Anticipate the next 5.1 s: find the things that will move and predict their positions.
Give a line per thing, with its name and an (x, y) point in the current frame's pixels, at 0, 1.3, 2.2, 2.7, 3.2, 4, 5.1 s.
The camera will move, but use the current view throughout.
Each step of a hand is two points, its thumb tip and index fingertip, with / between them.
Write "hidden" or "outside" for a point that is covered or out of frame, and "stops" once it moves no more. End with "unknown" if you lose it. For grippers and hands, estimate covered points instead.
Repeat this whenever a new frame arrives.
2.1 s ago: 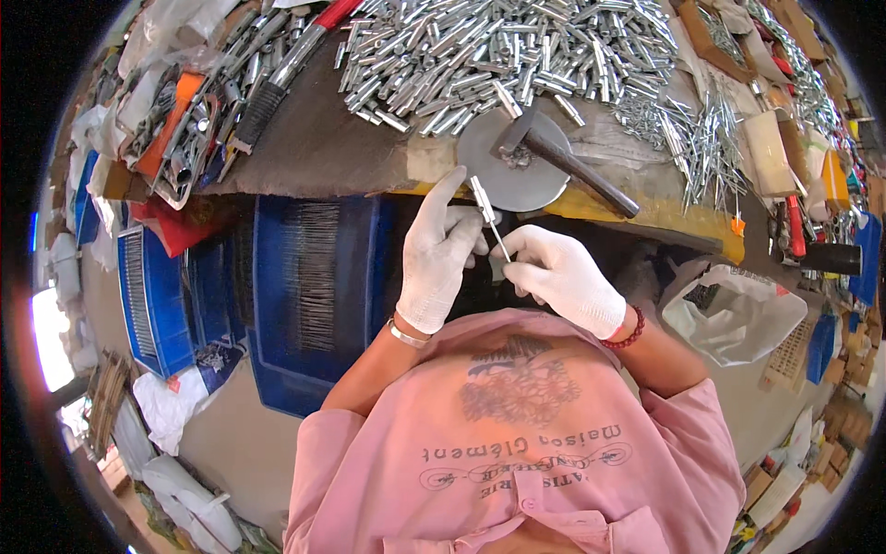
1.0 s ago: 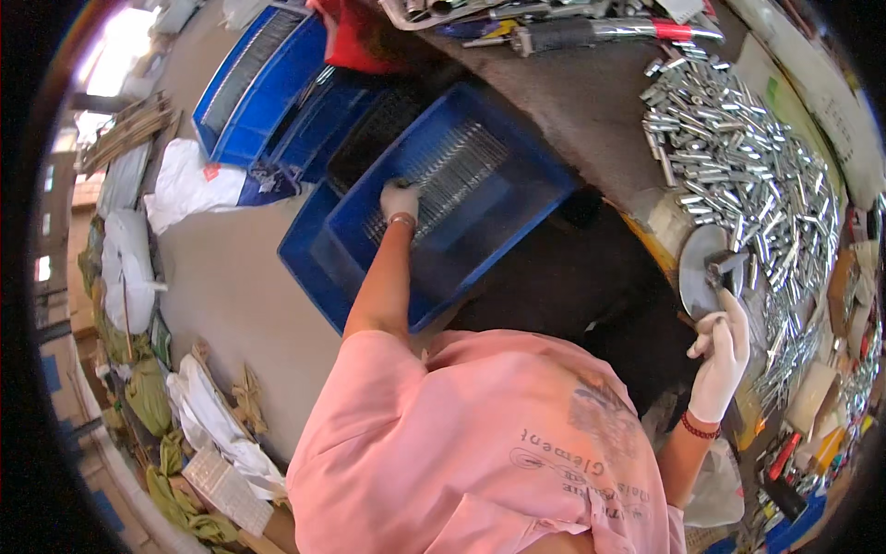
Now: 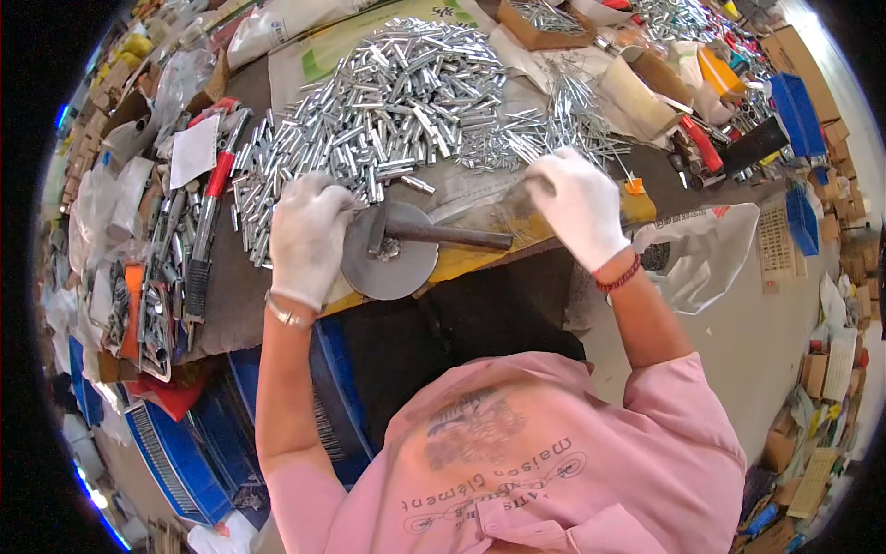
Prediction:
silver metal socket: (352, 205) (377, 282) (375, 283) (377, 286) stops
thin metal rod: hidden (401, 273) (390, 280) (416, 266) (400, 276) (420, 264) (418, 276)
left hand: (345, 211)/(345, 206) (381, 287)/(377, 279) stops
right hand: (531, 188)/(530, 183) (419, 263)/(418, 264) (402, 273)/(402, 274) (488, 169)/(489, 168) (411, 261)/(404, 259) (452, 236)/(428, 215) (446, 275)/(444, 263)

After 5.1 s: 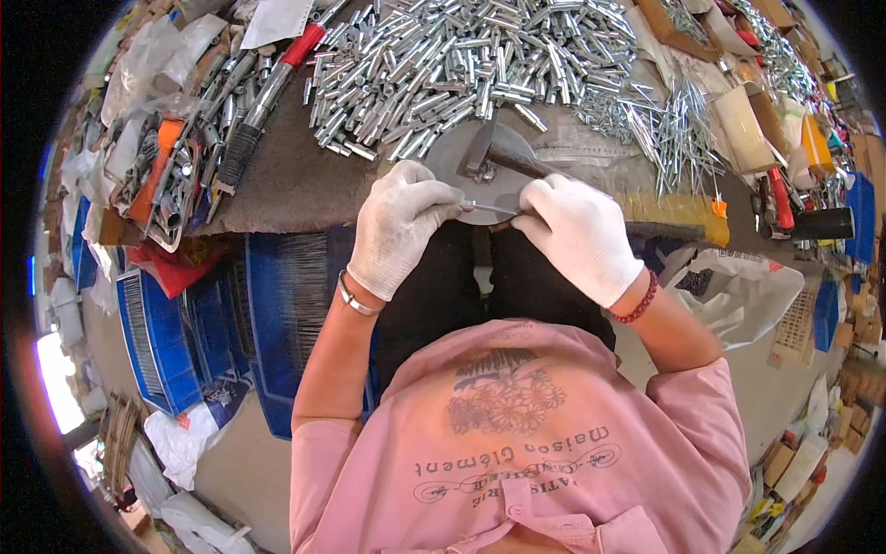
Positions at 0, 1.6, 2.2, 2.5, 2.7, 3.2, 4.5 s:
silver metal socket: (458, 205) (307, 316) hidden hidden hidden hidden hidden
silver metal socket: hidden hidden hidden hidden (342, 168) (484, 181) (455, 204)
thin metal rod: hidden hidden hidden hidden hidden (659, 177) (483, 202)
left hand: (457, 212)/(454, 201) (316, 316)/(306, 314) (357, 187)/(352, 170) (376, 164)/(376, 137) (348, 179)/(346, 148) (461, 200)/(483, 182) (451, 211)/(452, 200)
right hand: (527, 219)/(530, 206) (549, 184)/(531, 162) (522, 209)/(504, 194) (529, 221)/(520, 207) (626, 180)/(627, 172) (665, 188)/(670, 191) (507, 197)/(505, 198)

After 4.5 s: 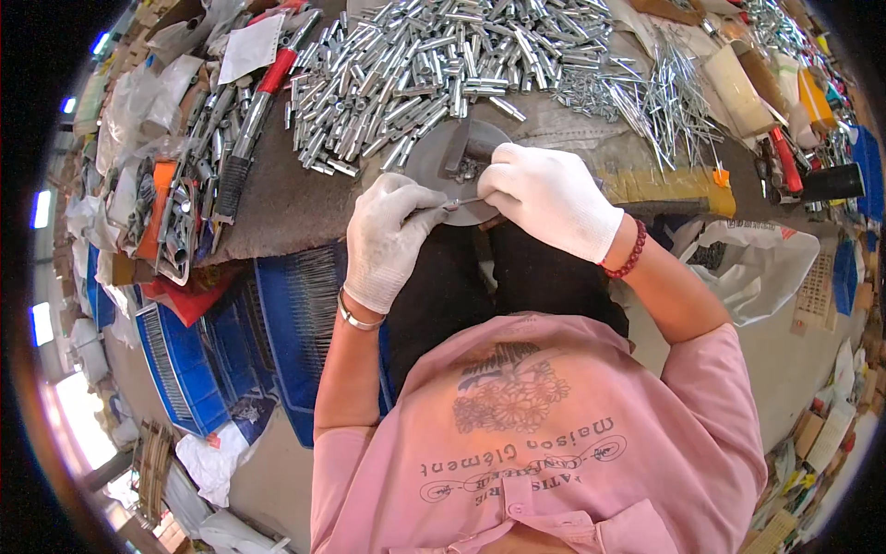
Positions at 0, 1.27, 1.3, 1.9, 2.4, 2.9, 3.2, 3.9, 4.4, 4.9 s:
hammer with dark wooden handle: (485, 148) (485, 148) (485, 148) (485, 148) (485, 148) (485, 148) (517, 155) (512, 177) (499, 156) (499, 156)
silver metal socket: (443, 206) (445, 207) (445, 207) (451, 207) (447, 206) (448, 208) (451, 205) (450, 205) (447, 205) (416, 215)
thin metal rod: (471, 201) (485, 198) (485, 198) (477, 200) (460, 205) (479, 202) (491, 201) (492, 198) (481, 235) (459, 269)
left hand: (440, 214)/(439, 203) (443, 214)/(439, 206) (444, 214)/(439, 206) (443, 215)/(442, 209) (444, 213)/(441, 207) (443, 212)/(441, 206) (445, 211)/(443, 203) (444, 216)/(442, 208) (435, 218)/(428, 191) (425, 243)/(393, 205)
right hand: (494, 193)/(492, 194) (597, 121)/(590, 117) (597, 121)/(590, 117) (503, 182)/(496, 176) (474, 198)/(467, 195) (485, 195)/(473, 184) (540, 166)/(522, 139) (541, 205)/(511, 171) (499, 251)/(497, 240) (489, 273)/(468, 240)

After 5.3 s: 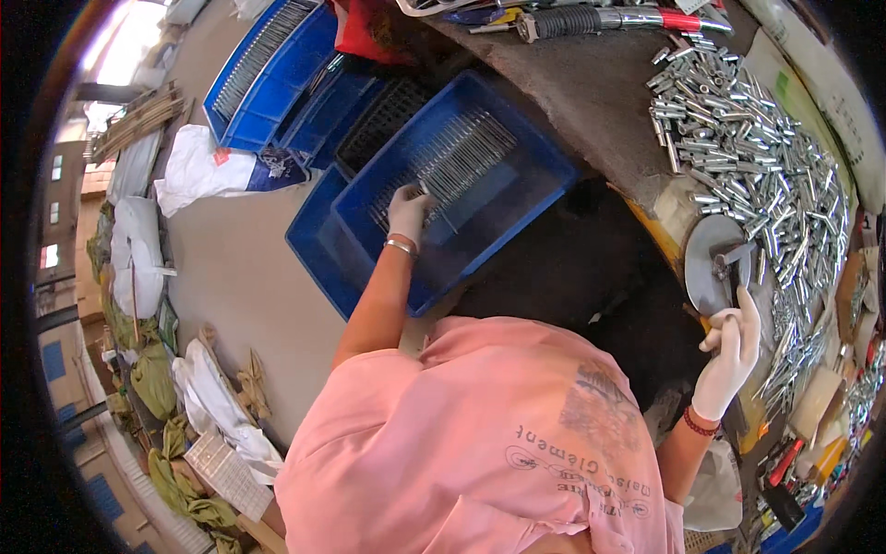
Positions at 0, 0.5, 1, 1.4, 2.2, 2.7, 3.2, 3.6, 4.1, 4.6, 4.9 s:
silver metal socket: hidden hidden hidden (667, 149) (687, 263) (688, 254) (681, 260) (681, 265) (678, 264) (675, 263) hidden
left hand: (431, 197)/(421, 186) (410, 185)/(397, 180) (660, 169)/(672, 164) (669, 161)/(675, 137) (681, 261)/(692, 257) (682, 255)/(691, 249) (671, 257)/(683, 255) (674, 263)/(683, 261) (662, 262)/(674, 265) (667, 263)/(676, 260) (670, 263)/(677, 259)
right hand: (730, 320)/(737, 289) (726, 321)/(731, 292) (709, 323)/(712, 306) (762, 373)/(763, 374) (754, 371)/(760, 362) (708, 296)/(709, 293) (701, 299)/(701, 295) (722, 306)/(724, 296) (761, 307)/(760, 309) (712, 283)/(714, 271) (698, 270)/(715, 235)

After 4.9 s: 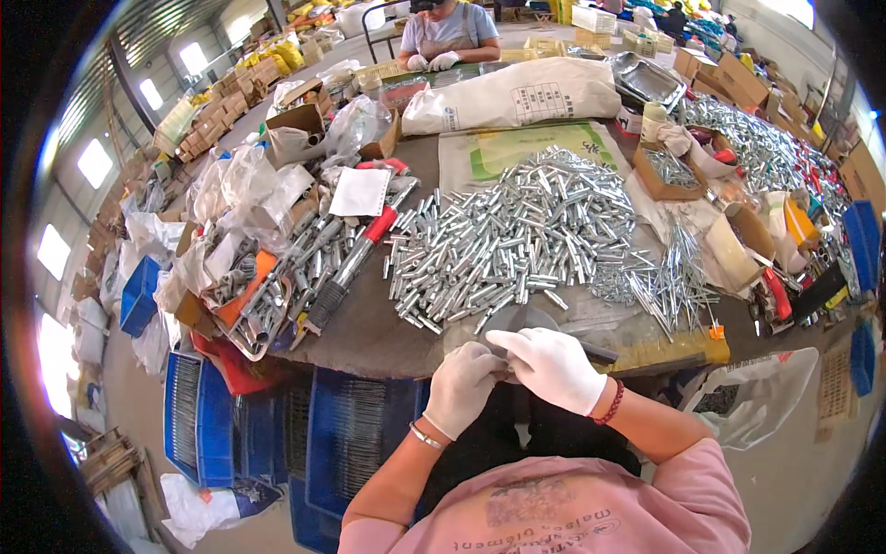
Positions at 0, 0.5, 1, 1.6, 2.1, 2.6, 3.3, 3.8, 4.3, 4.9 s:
hammer with dark wooden handle: (537, 321) (537, 321) (546, 326) (547, 371) (550, 334) stops
silver metal socket: hidden hidden hidden (502, 369) (506, 370) (498, 377) (355, 465) hidden hidden hidden
thin metal rod: hidden hidden hidden hidden (530, 376) (517, 410) hidden hidden hidden hidden
left hand: (501, 373)/(499, 366) (504, 373)/(500, 366) (494, 372)/(497, 368) (500, 375)/(500, 367) (498, 374)/(498, 365) (505, 396)/(484, 362) (363, 466)/(350, 463) (335, 450)/(328, 454) (465, 327)/(468, 315) (465, 374)/(470, 353)
right hand: (510, 360)/(490, 336) (515, 372)/(494, 344) (555, 347)/(543, 323) (574, 385)/(545, 366) (549, 386)/(554, 381) (525, 427)/(520, 414) (577, 350)/(563, 335) (569, 360)/(554, 345) (563, 380)/(554, 373) (668, 321)/(669, 322)

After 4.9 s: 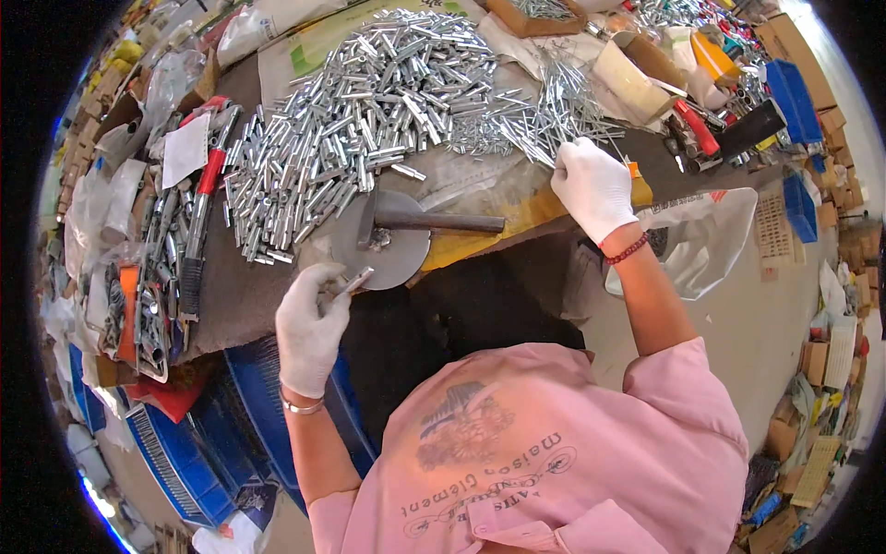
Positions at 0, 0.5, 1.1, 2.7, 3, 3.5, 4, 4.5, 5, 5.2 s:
hammer with dark wooden handle: (426, 222) (426, 222) (426, 222) (426, 222) (426, 222) (426, 222) (426, 222) (426, 222) (422, 238) (417, 241)
silver metal socket: (354, 284) (367, 269) (370, 267) (371, 276) (374, 273) stops
thin metal rod: (548, 159) (455, 194) (395, 256) (405, 258) (406, 256) (413, 250) (415, 254) (416, 257) (417, 260) (407, 256)
left hand: (339, 296)/(334, 270) (369, 273)/(367, 264) (370, 276)/(367, 267) (373, 282)/(369, 275) stops
right hand: (566, 166)/(567, 167) (482, 222)/(449, 217) (416, 250)/(407, 250) (494, 152)/(488, 150) (491, 153)/(487, 152) (429, 210)/(419, 204) (388, 251)/(360, 243) (398, 257)/(368, 236) (455, 258)/(406, 241) (449, 254)/(408, 230)

